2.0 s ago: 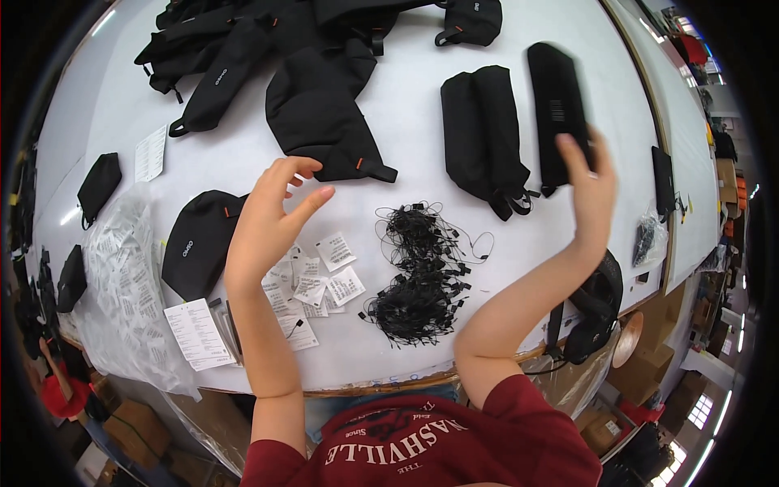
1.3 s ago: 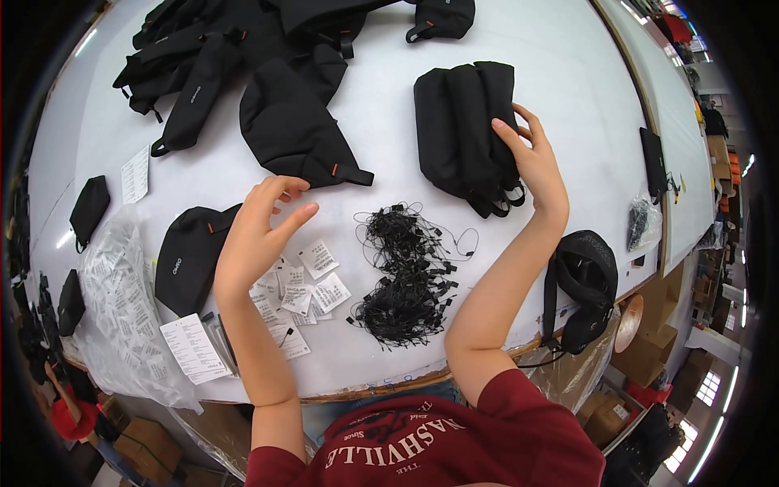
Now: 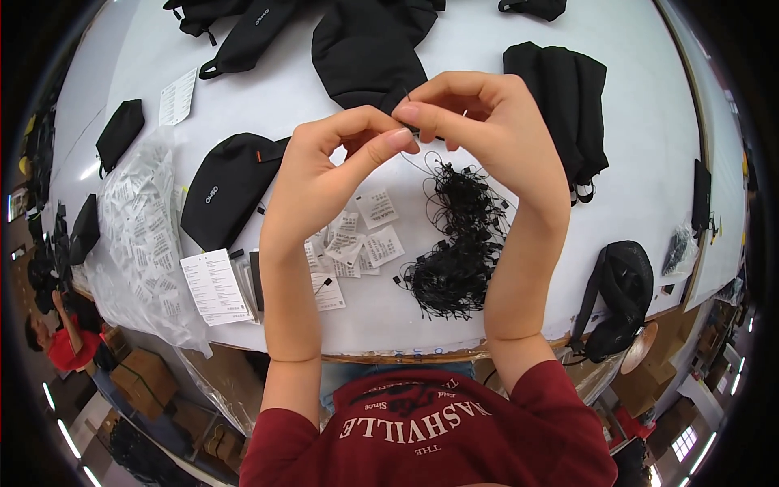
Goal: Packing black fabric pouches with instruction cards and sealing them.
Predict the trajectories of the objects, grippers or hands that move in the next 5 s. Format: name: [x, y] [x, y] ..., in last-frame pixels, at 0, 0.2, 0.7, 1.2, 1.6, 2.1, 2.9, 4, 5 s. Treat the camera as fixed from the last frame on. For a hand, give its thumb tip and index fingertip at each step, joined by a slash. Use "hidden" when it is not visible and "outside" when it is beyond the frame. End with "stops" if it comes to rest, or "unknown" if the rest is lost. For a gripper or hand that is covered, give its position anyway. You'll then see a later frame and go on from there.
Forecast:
black fabric pouch with OSMO logo: [226, 189] [226, 189] [226, 189] [226, 189] [226, 189] [226, 189] [226, 189] [252, 147] [286, 136]
black and white instruction cards: [214, 287] [214, 287] [212, 292] [181, 280] [339, 144] [350, 116] [370, 208] [398, 165] [324, 185]
black tag string with clasp: [408, 103] [405, 87] [495, 30] [414, 66] [369, 100] [378, 96] [373, 140] [358, 120] [387, 106]
left hand: [404, 136]/[405, 144] [390, 142]/[388, 153] [237, 267]/[178, 249] [207, 275]/[152, 244] [351, 124]/[328, 96] [364, 133]/[353, 101] [367, 141]/[368, 143] [351, 176]/[356, 144] [312, 158]/[304, 142]
right hand: [408, 112]/[401, 115] [444, 56]/[417, 70] [512, 31]/[481, 44] [436, 65]/[414, 76] [380, 120]/[400, 120] [384, 107]/[393, 92] [381, 154]/[393, 140] [375, 132]/[379, 134] [353, 157]/[348, 144]

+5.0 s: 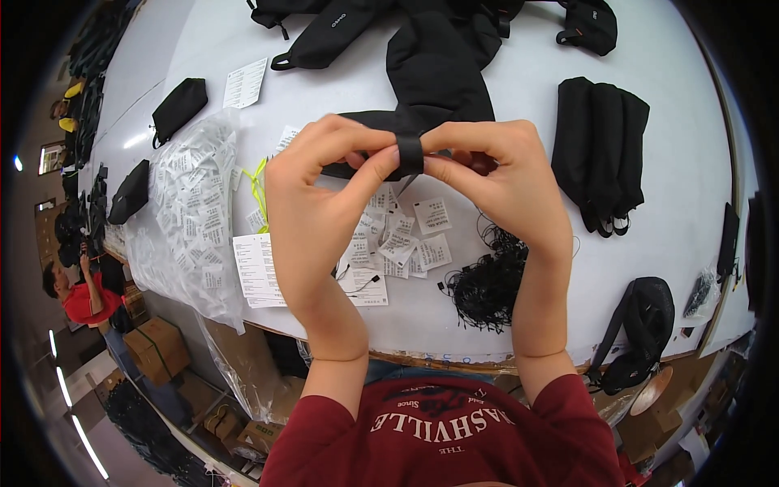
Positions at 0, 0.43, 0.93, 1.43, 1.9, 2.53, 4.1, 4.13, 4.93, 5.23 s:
black fabric pouch with OSMO logo: [371, 136] [384, 134] [384, 134] [384, 134] [384, 134] [410, 121] [373, 104] [381, 109] [452, 170] [438, 190]
black and white instruction cards: [408, 185] [472, 161] [456, 185] [459, 173] [454, 192] [525, 86] [656, 115] [663, 86] [493, 60] [471, 72]
black tag string with clasp: [464, 126] [487, 122] [457, 132] [449, 130] [444, 138] [510, 84] [552, 53] [552, 46] [529, 112] hidden
left hand: [389, 161]/[383, 145] [331, 122]/[326, 111] [438, 144]/[428, 137] [430, 144]/[420, 136] [431, 148]/[422, 142] [356, 132]/[363, 118] [334, 109]/[315, 108] [344, 112]/[324, 109] [410, 174]/[398, 159] [396, 189]/[392, 169]
right hand: [425, 165]/[422, 153] [500, 113]/[489, 99] [471, 118]/[471, 125] [463, 115]/[461, 126] [449, 126]/[459, 135] [516, 78]/[523, 59] [671, 163]/[610, 77] [676, 153]/[619, 74] [509, 73]/[471, 80] [481, 119]/[489, 139]

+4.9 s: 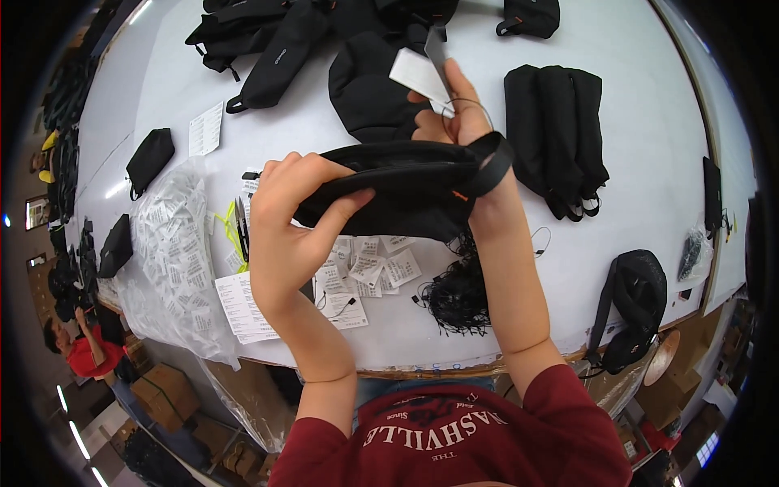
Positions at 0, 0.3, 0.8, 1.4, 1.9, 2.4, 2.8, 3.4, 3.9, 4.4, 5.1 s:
black fabric pouch with OSMO logo: [396, 189] [388, 209] [371, 215] [357, 132] [352, 158] [335, 126] [350, 155] [394, 176] [371, 194] [370, 202] [308, 191]
black and white instruction cards: [424, 71] [399, 88] [367, 165] hidden hidden hidden hidden hidden hidden hidden hidden
small white desiccant packet: [247, 185] [247, 185] [247, 185] [254, 180] [304, 142] hidden hidden hidden hidden hidden hidden
left hand: [358, 199]/[345, 187] [351, 214]/[342, 197] [360, 204]/[356, 191] [266, 181]/[242, 172] [281, 139]/[275, 134] [309, 119]/[315, 99] [309, 123]/[310, 105] [390, 150]/[395, 132] [374, 148]/[373, 116] [353, 129]/[372, 121] [265, 135]/[281, 122]
right hand: [442, 80]/[406, 95] [415, 134]/[430, 150] [391, 189]/[409, 179] [403, 154]/[407, 142] [393, 178]/[388, 166] [386, 154]/[383, 136] [415, 127]/[434, 129] [448, 84]/[461, 71] [409, 136]/[414, 129] [396, 141]/[404, 135] [385, 238]/[382, 225]

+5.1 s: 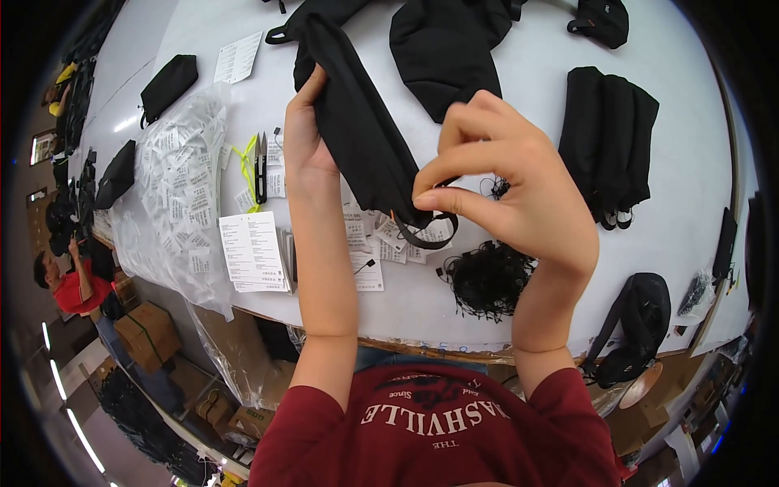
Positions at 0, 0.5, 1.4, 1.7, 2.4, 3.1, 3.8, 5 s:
black fabric pouch with OSMO logo: [362, 131] [460, 133] [463, 97] [454, 101] [654, 168] [652, 164] [670, 165] [670, 165]
black tag string with clasp: hidden hidden hidden hidden hidden [493, 154] [460, 112] [502, 147]
left hand: [312, 67]/[333, 57] [396, 187]/[354, 25] [372, 134]/[349, 47] [368, 113]/[360, 59] [442, 100]/[439, 66] [482, 158]/[494, 141] [477, 121]/[470, 115] [493, 144]/[508, 101]
right hand: [438, 200]/[438, 186] [541, 89]/[503, 61] [575, 80]/[571, 49] [571, 93]/[559, 70] [666, 196]/[693, 150] [660, 155]/[676, 141] [461, 131]/[468, 176] [510, 152]/[524, 182]

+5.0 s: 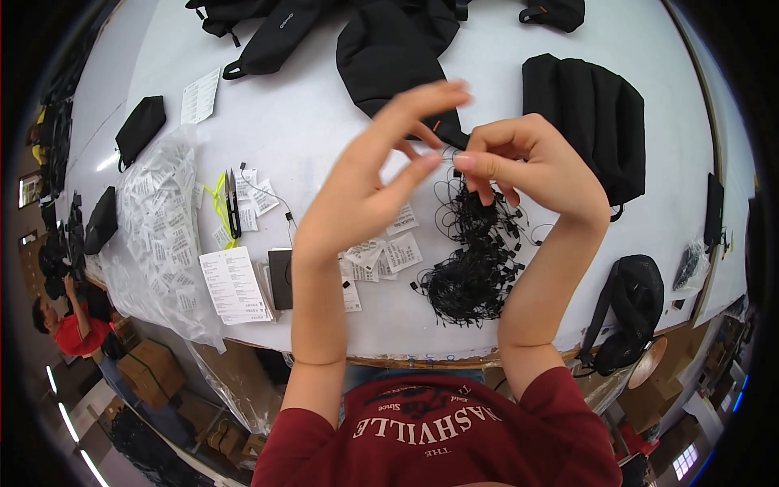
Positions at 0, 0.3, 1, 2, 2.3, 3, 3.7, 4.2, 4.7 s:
black fabric pouch with orange tab: [392, 63] [392, 63] [392, 63] [392, 63] [392, 63] [392, 63] [391, 64] [383, 66] [364, 67]
black and white instruction cards: [234, 286] [234, 286] [225, 283] [412, 119] [407, 120] [408, 209] [535, 144] [498, 134] [417, 140]
black tag string with clasp: [450, 156] [480, 152] [486, 125] [451, 116] [438, 117] [442, 163] [560, 125] [475, 93] [419, 150]
left hand: [439, 155]/[451, 108] [442, 188]/[454, 160] [261, 281]/[197, 268] [434, 124]/[424, 103] [428, 122]/[418, 99] [433, 159]/[424, 151] [433, 144]/[448, 121] [399, 129]/[397, 115] [388, 124]/[376, 120]
right hand: [457, 161]/[479, 187] [492, 151]/[485, 176] [502, 91]/[490, 120] [461, 116]/[463, 122] [451, 104]/[458, 110] [454, 177]/[464, 163] [569, 108]/[561, 121] [486, 113]/[487, 116] [422, 128]/[422, 115]

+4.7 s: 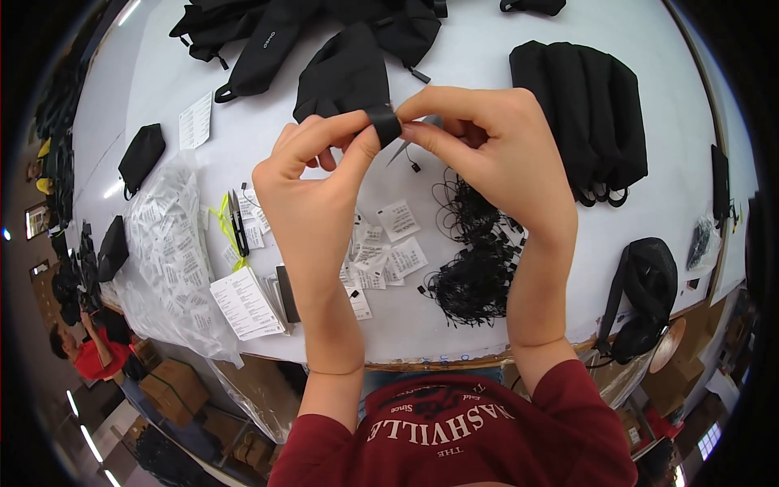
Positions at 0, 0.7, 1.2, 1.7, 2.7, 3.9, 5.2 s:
black fabric pouch with orange tab: [344, 79] [351, 94] [351, 94] [351, 94] [346, 105] [474, 174] [347, 120]
black and white instruction cards: [405, 146] [445, 169] [423, 186] [426, 187] [384, 225] hidden [593, 110]
black tag string with clasp: [409, 156] [441, 102] [411, 132] [407, 136] [430, 177] hidden [485, 89]
left hand: [375, 133]/[364, 130] [343, 150]/[340, 143] [400, 150]/[390, 157] [394, 157]/[381, 163] [459, 272]/[433, 240] [415, 206]/[438, 167] [334, 149]/[329, 134]
right hand: [409, 133]/[408, 120] [516, 89]/[499, 72] [427, 133]/[434, 114] [422, 145]/[438, 119] [390, 116]/[394, 133] [488, 145]/[499, 154] [585, 121]/[574, 102]

